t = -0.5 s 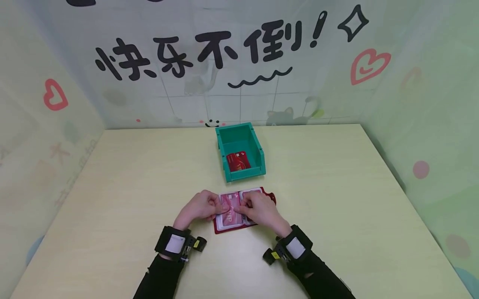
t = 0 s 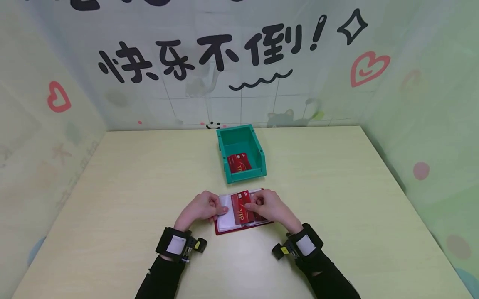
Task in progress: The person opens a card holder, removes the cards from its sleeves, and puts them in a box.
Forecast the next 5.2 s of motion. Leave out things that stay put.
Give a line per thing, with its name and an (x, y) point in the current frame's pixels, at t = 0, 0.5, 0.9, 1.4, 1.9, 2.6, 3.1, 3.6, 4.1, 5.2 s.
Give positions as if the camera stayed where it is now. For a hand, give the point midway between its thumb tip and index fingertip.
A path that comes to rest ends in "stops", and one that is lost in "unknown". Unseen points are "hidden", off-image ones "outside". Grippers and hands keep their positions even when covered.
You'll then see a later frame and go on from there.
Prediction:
red VIP card: (242, 208) (253, 199) (253, 182) (247, 157) (239, 161) (236, 163) (240, 163) stops
left hand: (221, 209) (222, 209) (222, 202) (222, 201) (222, 202) (222, 201) (223, 200) (240, 205) stops
right hand: (246, 205) (254, 197) (254, 179) (246, 151) (239, 155) (237, 161) (238, 163) (251, 196) stops

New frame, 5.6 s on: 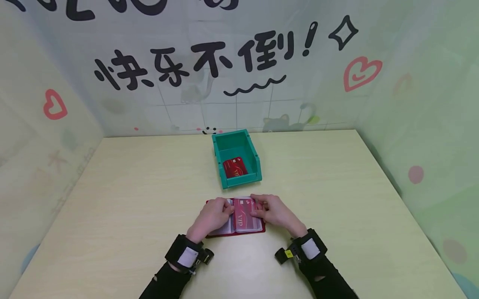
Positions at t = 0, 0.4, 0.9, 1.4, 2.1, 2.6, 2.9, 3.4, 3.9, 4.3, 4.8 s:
teal plastic box: (237, 158) (237, 158) (237, 158) (237, 158) (237, 158) (237, 158) (226, 154) stops
red VIP card: (245, 214) (244, 216) (237, 217) (225, 211) (235, 163) (235, 161) (227, 159) (229, 162) (225, 162) stops
left hand: (230, 209) (233, 214) (227, 213) (218, 200) (228, 157) (228, 154) (221, 155) (221, 163) (230, 163) (238, 192) (231, 191)

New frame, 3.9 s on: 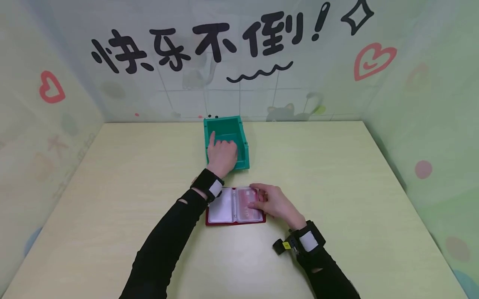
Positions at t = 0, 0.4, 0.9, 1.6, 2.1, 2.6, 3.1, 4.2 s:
left hand: (231, 153) (239, 183) (232, 182) (234, 194) stops

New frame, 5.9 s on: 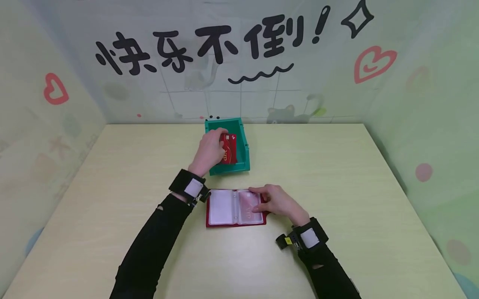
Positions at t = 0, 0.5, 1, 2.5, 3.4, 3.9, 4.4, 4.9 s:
red VIP card: hidden hidden hidden (250, 205) (250, 205) (247, 205) (238, 204) (226, 199)
left hand: (223, 139) (225, 144) (223, 150) (230, 194) (233, 194) (233, 195) (228, 195) (226, 183)

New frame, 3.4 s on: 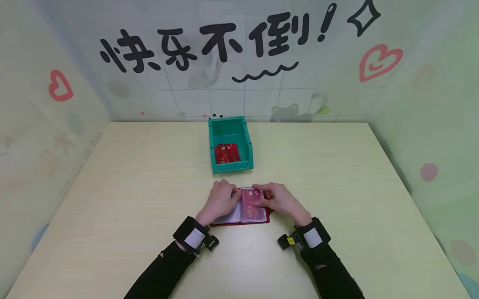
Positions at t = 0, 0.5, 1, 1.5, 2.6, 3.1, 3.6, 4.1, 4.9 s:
red VIP card: (253, 204) (250, 204) (241, 203) (229, 197) (236, 154) (232, 154) (227, 154) stops
left hand: (237, 193) (236, 194) (231, 194) (229, 182) (231, 149) (238, 154) (242, 181) (236, 183) (238, 193)

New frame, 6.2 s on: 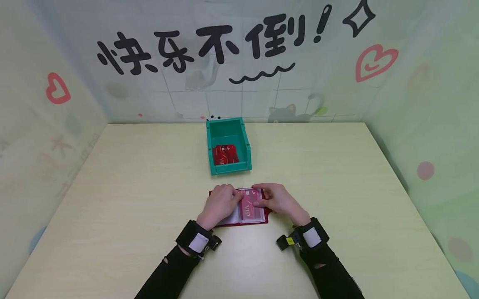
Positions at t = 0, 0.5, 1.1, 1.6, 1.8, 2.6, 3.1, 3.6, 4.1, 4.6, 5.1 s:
red VIP card: (251, 204) (250, 204) (246, 204) (236, 204) (228, 202) (231, 149) hidden hidden hidden hidden (222, 157)
left hand: (237, 196) (236, 199) (237, 200) (230, 195) (226, 188) (225, 142) (230, 149) (234, 152) (231, 148) (231, 149) (241, 181)

